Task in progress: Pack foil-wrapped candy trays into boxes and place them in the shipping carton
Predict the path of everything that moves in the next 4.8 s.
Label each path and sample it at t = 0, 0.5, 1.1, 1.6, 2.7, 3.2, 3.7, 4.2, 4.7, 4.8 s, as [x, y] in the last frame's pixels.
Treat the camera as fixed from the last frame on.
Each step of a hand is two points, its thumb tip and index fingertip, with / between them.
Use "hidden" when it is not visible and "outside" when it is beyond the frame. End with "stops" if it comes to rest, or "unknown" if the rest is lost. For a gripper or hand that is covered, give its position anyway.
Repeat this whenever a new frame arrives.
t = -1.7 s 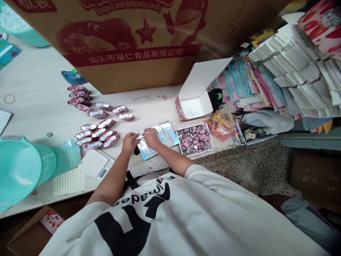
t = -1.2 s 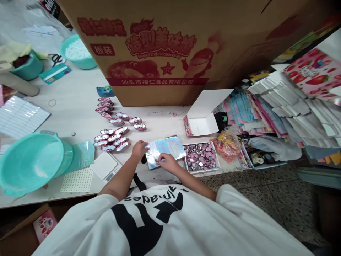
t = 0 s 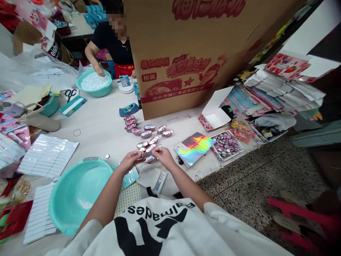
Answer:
holographic sticker sheet: [194, 148] [194, 148] [194, 148] [194, 148] [202, 157] [208, 160] [200, 167] [192, 169] stops
holographic sticker strip: [148, 153] [136, 129] [137, 130] [137, 130] hidden hidden hidden hidden hidden hidden
keys with blue fob: [180, 161] [180, 161] [180, 161] [180, 161] [183, 154] stops
left hand: [142, 154]/[144, 154] [132, 127]/[133, 127] [133, 128]/[134, 128] [134, 128]/[133, 127] [187, 156]/[185, 152] [204, 165]/[204, 170] [194, 165]/[191, 160] [184, 161]/[180, 159] stops
right hand: [151, 151]/[152, 153] [142, 129]/[141, 130] [142, 131]/[141, 132] [142, 131]/[144, 128] [197, 163]/[194, 163] [212, 168]/[206, 166] [217, 182]/[205, 180] [190, 157]/[183, 156] [192, 161]/[186, 161] [192, 163]/[187, 163]

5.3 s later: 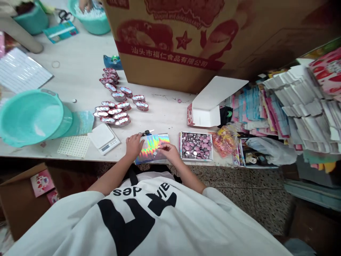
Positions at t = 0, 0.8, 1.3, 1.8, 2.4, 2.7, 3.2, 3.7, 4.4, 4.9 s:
holographic sticker sheet: [153, 148] [149, 141] stops
pink foil candy pouch: hidden hidden [105, 85] [98, 101] [92, 96] stops
holographic sticker strip: [159, 149] [139, 140] [133, 123] [108, 100] [88, 94] [90, 97] [98, 101] [99, 101] [98, 99] hidden
left hand: [143, 140]/[143, 135] [103, 86]/[105, 65] [103, 89]/[108, 81] [95, 103]/[98, 94] [79, 92]/[88, 97] [84, 97]/[89, 99] [92, 101]/[94, 100] [94, 101]/[95, 101] [94, 108]/[102, 107] unknown
right hand: [156, 150]/[159, 151] [141, 140]/[143, 144] [134, 120]/[139, 126] [106, 99]/[112, 103] [86, 91]/[94, 94] [92, 93]/[95, 97] [102, 101]/[102, 102] [103, 101]/[103, 103] [102, 100]/[100, 102] unknown

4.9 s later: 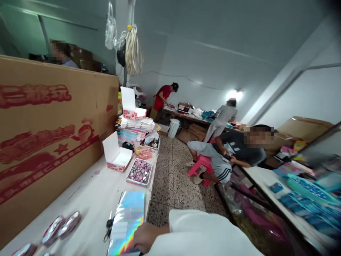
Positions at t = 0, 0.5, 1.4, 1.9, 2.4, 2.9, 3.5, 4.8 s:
holographic sticker sheet: [128, 220] [134, 213] [142, 215] [142, 211] [142, 208] [142, 216] [134, 204] [134, 204]
holographic sticker strip: hidden hidden hidden hidden hidden [139, 229] outside outside

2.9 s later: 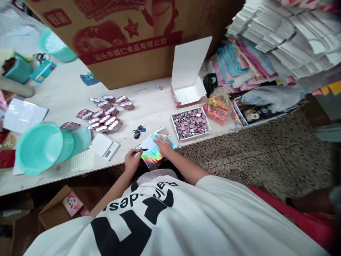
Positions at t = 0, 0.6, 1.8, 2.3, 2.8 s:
holographic sticker sheet: [156, 147] [159, 136] stops
holographic sticker strip: [142, 150] [69, 131] [84, 114] stops
left hand: [141, 151]/[138, 151] [67, 131]/[65, 133] [79, 117]/[80, 118] stops
right hand: [161, 147]/[154, 141] [101, 128]/[101, 127] [87, 111]/[88, 113] [88, 112]/[89, 113] [89, 112]/[89, 109]

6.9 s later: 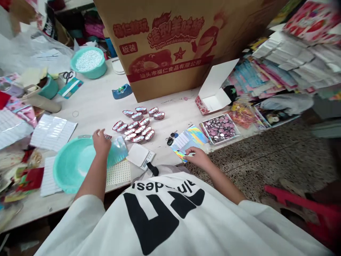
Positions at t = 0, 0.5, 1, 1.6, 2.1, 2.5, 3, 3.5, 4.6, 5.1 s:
pink foil candy pouch: [106, 137] [106, 131] [139, 156] [134, 160] [135, 159] stops
holographic sticker strip: [184, 155] [186, 157] [162, 146] [134, 158] [135, 157] stops
left hand: [108, 138]/[104, 131] [107, 135]/[105, 134] [141, 158]/[138, 149] [131, 162]/[132, 162] [134, 161]/[133, 163] [132, 160]/[131, 158] [131, 159]/[131, 158] [132, 160]/[131, 158] [131, 159]/[132, 159] [132, 160]/[133, 160]
right hand: [184, 157]/[187, 155] [190, 160]/[192, 163] [163, 145]/[167, 146] [136, 157]/[140, 157] [138, 155]/[140, 157] [139, 155]/[142, 156] stops

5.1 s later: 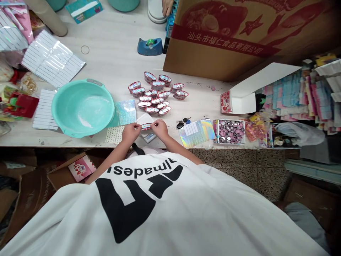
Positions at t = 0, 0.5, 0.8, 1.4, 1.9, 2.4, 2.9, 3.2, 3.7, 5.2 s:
holographic sticker strip: [146, 125] [148, 124] [141, 125] [139, 122] [140, 121] [142, 124] [138, 126] [136, 128] [133, 130] [145, 126]
left hand: [141, 127]/[140, 128] [142, 126]/[142, 127] [135, 127]/[135, 128] [132, 126]/[131, 126] [133, 126]/[132, 126] [135, 126]/[134, 127] [135, 130]/[133, 131] [132, 133]/[130, 133] [127, 134]/[127, 134] [143, 128]/[142, 128]
right hand: [150, 124]/[152, 126] [152, 122]/[154, 124] [168, 120]/[167, 123] [166, 137]/[166, 136] [166, 137]/[167, 136] [166, 138]/[167, 137] [166, 137]/[167, 136] [157, 132]/[160, 127] [160, 131]/[161, 125] [150, 126]/[148, 126]

